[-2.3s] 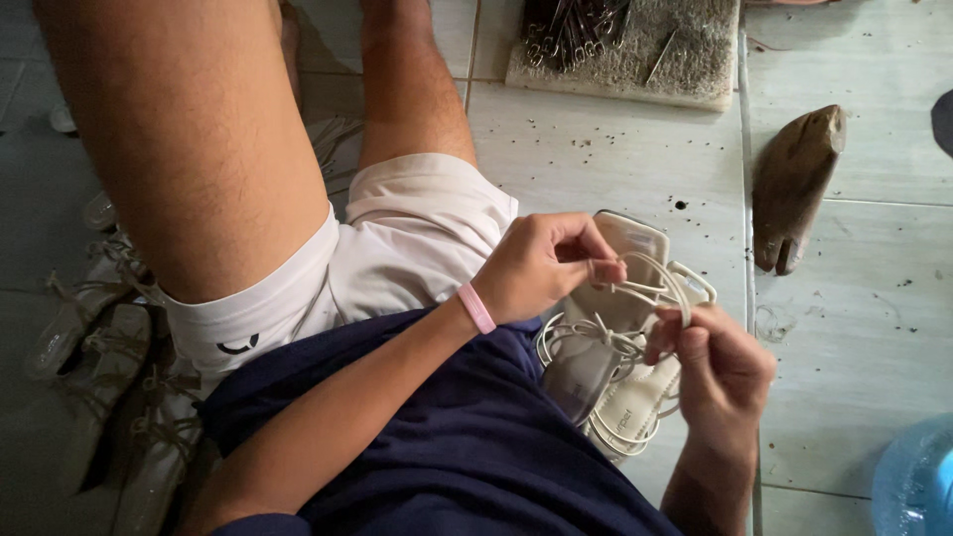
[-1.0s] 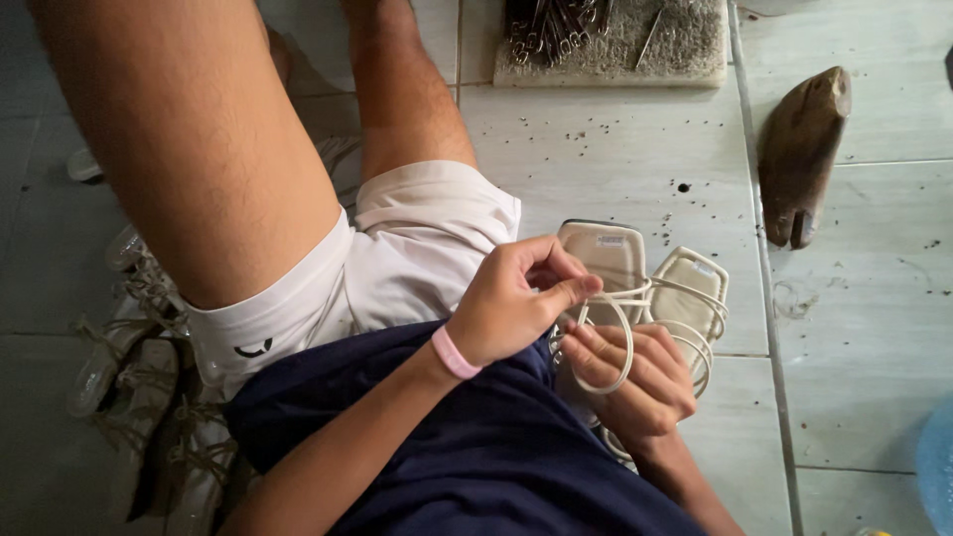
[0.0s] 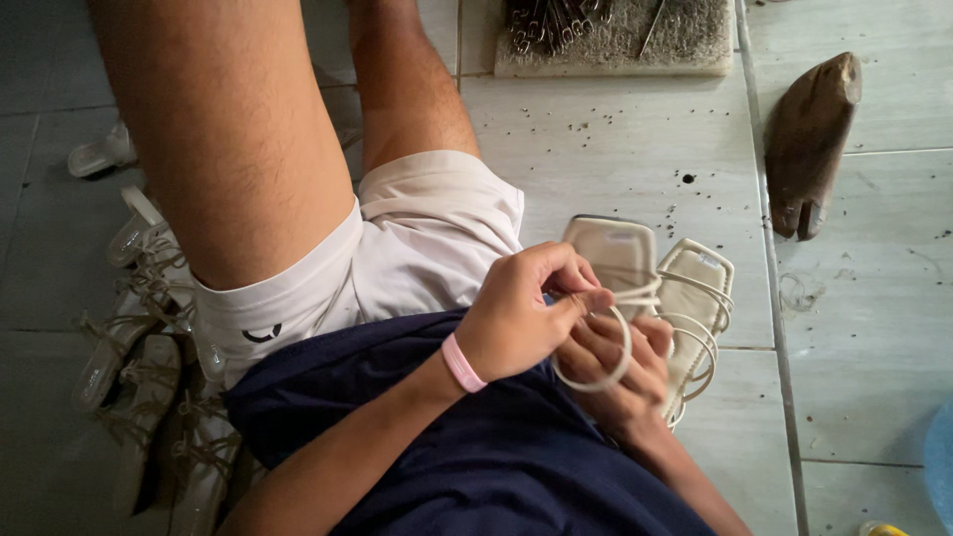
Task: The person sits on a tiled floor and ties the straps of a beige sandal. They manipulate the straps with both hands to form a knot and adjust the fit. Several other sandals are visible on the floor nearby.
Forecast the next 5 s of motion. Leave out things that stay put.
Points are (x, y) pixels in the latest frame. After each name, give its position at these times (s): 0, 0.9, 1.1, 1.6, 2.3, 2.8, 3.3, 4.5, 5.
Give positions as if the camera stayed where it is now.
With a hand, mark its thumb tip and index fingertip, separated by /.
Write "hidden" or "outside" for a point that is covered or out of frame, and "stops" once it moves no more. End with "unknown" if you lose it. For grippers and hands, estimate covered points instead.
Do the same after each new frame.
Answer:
beige strappy sandal with bows: (603, 313) (573, 304) (572, 308) (574, 313) (574, 308) (579, 306) (589, 308) (583, 303) (583, 303)
left hand: (598, 298)/(583, 292) (549, 273)/(534, 276) (549, 277)/(533, 278) (553, 269)/(552, 265) (552, 245)/(545, 255) (570, 250)/(559, 256) (585, 263)/(578, 263) (578, 251)/(570, 236) (593, 281)/(584, 245)
right hand: (560, 334)/(559, 334) (542, 309)/(541, 303) (539, 301)/(558, 288) (575, 293)/(580, 279) (678, 312)/(676, 299) (580, 288)/(588, 259) (595, 297)/(605, 276) (626, 298)/(633, 291) (624, 298)/(631, 285)

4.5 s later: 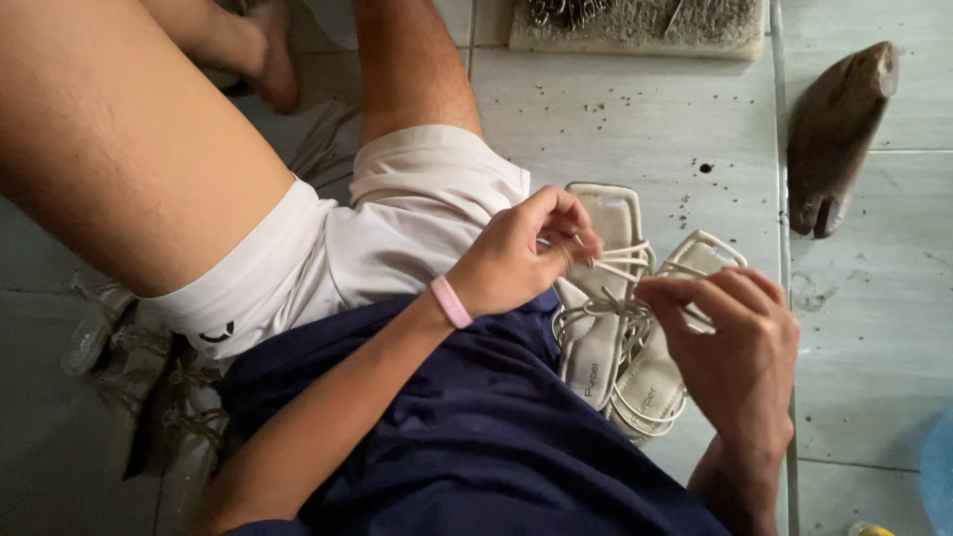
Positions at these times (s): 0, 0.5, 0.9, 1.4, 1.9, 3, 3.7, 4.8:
beige strappy sandal with bows: (599, 298) (598, 297) (581, 300) (579, 297) (574, 296) (604, 297) stops
left hand: (597, 243)/(590, 227) (610, 275)/(603, 237) (591, 268)/(590, 250) (577, 256)/(590, 236) (573, 252)/(580, 214) (610, 273)/(609, 250) (598, 270)/(599, 218) (598, 275)/(618, 261)
right hand: (644, 295)/(652, 287) (642, 294)/(650, 281) (620, 295)/(631, 282) (612, 298)/(620, 286) (622, 281)/(633, 274) (748, 256)/(751, 219) (667, 286)/(664, 269) (654, 287)/(662, 276)

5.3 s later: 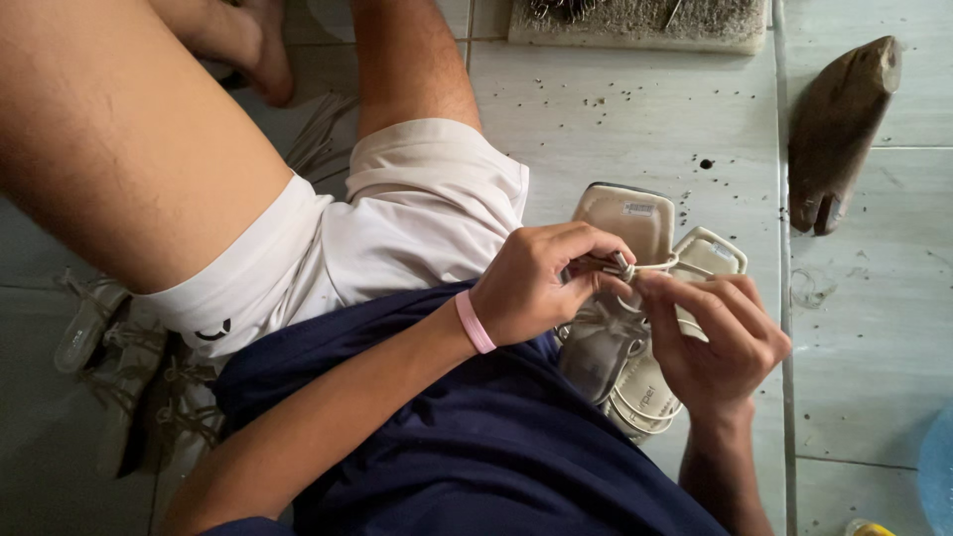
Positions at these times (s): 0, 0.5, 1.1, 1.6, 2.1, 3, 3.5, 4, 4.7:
left hand: (616, 278)/(628, 256) (620, 281)/(630, 263) (631, 237)/(630, 237) (634, 255)/(633, 238) (633, 245)/(628, 240) (611, 246)/(635, 241) (615, 247)/(626, 242) (617, 250)/(632, 245) (628, 238)/(615, 212)
right hand: (644, 278)/(652, 266) (655, 267)/(664, 263) (656, 257)/(663, 247) (652, 264)/(662, 255) (649, 274)/(656, 253) (648, 261)/(649, 250) (645, 267)/(650, 251) (654, 259)/(656, 248) (649, 253)/(648, 238)

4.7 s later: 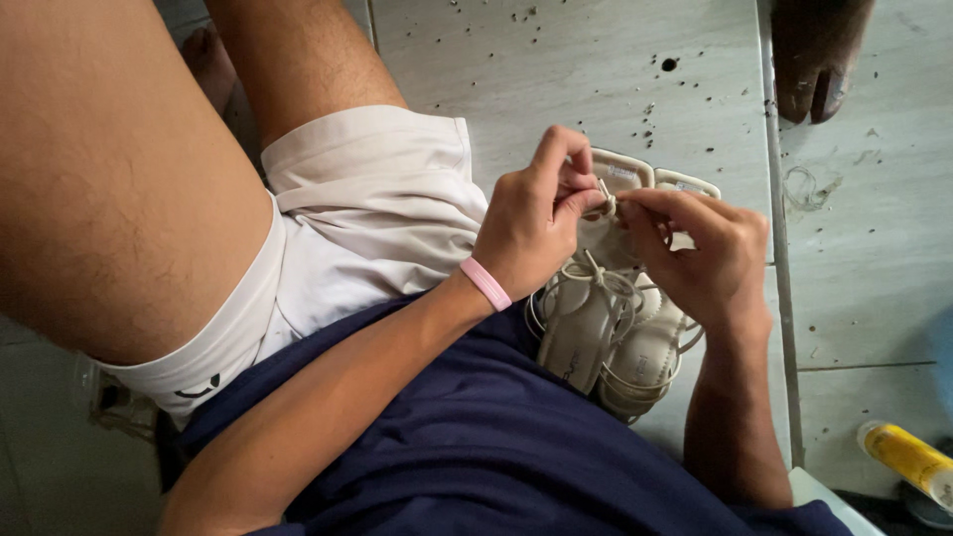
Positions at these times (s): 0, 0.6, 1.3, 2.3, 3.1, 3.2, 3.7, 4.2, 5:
left hand: (601, 189)/(579, 162) (591, 189)/(564, 173) (511, 212)/(550, 202) (593, 248)/(599, 236) (584, 230)/(563, 241) (580, 229)/(563, 240) (569, 219)/(559, 227) (566, 219)/(555, 227) (613, 210)/(612, 186)
right hand: (628, 204)/(625, 187) (602, 219)/(616, 190) (609, 232)/(618, 203) (620, 223)/(616, 204) (609, 229)/(610, 196) (605, 231)/(608, 190) (603, 222)/(604, 189) (602, 226)/(604, 187) (619, 214)/(619, 181)

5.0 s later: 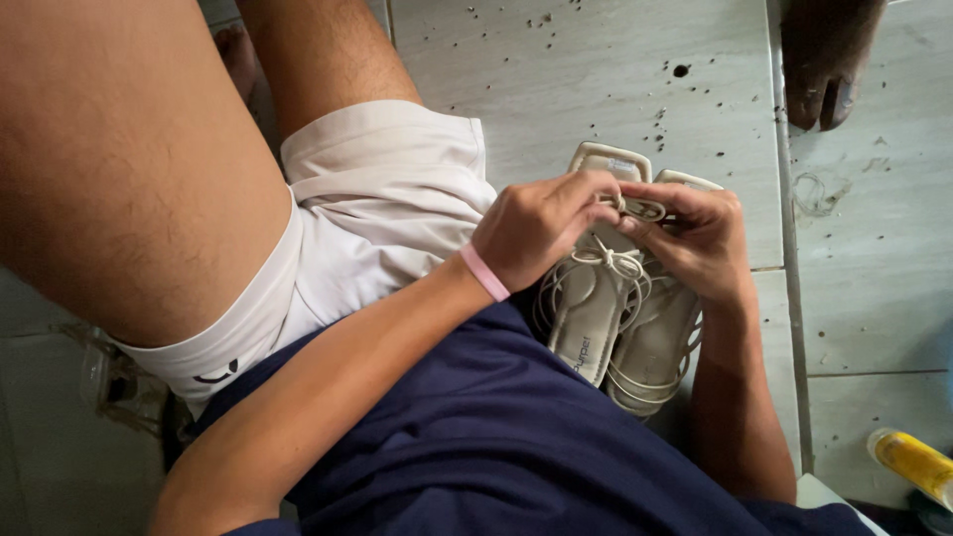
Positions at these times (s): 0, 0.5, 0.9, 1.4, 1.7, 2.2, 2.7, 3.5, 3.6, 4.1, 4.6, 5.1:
left hand: (613, 213)/(612, 189) (592, 224)/(593, 213) (586, 222)/(581, 217) (593, 225)/(586, 213) (587, 207)/(594, 197) (593, 207)/(595, 204) (602, 218)/(625, 182) (585, 226)/(616, 198) (577, 230)/(606, 195) (577, 233)/(621, 208) (579, 223)/(602, 211) (564, 212)/(616, 213)
right hand: (620, 220)/(620, 187) (619, 222)/(618, 187) (614, 225)/(617, 190) (615, 225)/(615, 190) (618, 222)/(619, 192) (621, 219)/(619, 191) (619, 225)/(629, 205) (621, 233)/(623, 207) (636, 244)/(621, 205) (628, 216)/(625, 180) (622, 220)/(617, 199) (630, 213)/(621, 196)

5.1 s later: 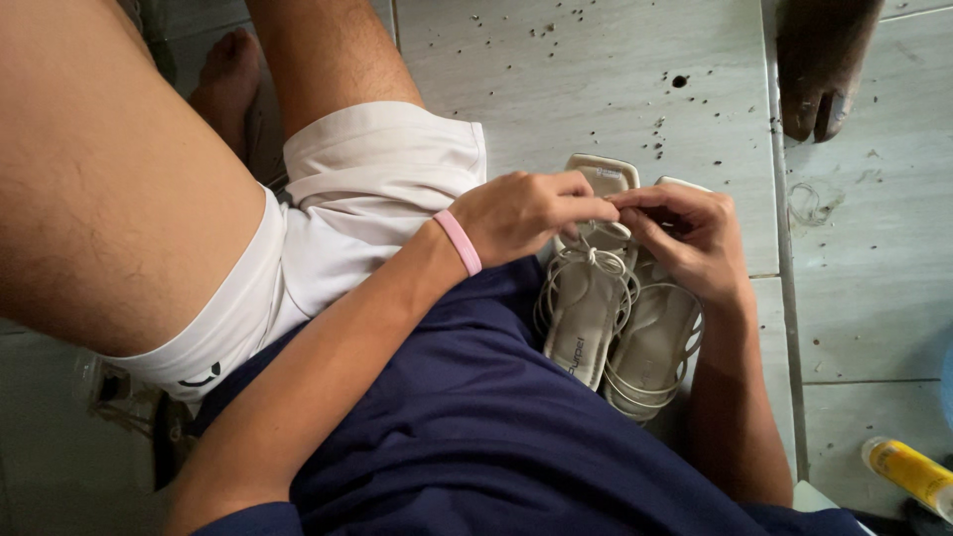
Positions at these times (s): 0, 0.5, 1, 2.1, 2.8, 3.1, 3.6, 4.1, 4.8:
beige strappy sandal with bows: (588, 272) (588, 274) (588, 275) (587, 276) (585, 278) (584, 279) (585, 255) (521, 129) outside
left hand: (561, 216)/(612, 217) (567, 224)/(612, 217) (577, 238)/(621, 214) (570, 224)/(618, 226) (574, 237)/(612, 200) (586, 234)/(602, 205) (581, 187)/(618, 153) (503, 15)/outside unknown
right hand: (625, 217)/(616, 201) (628, 218)/(614, 201) (625, 223)/(614, 205) (617, 228)/(612, 214) (608, 225)/(617, 212) (604, 230)/(609, 210) (615, 198)/(611, 161) (562, 68)/(561, 47) outside

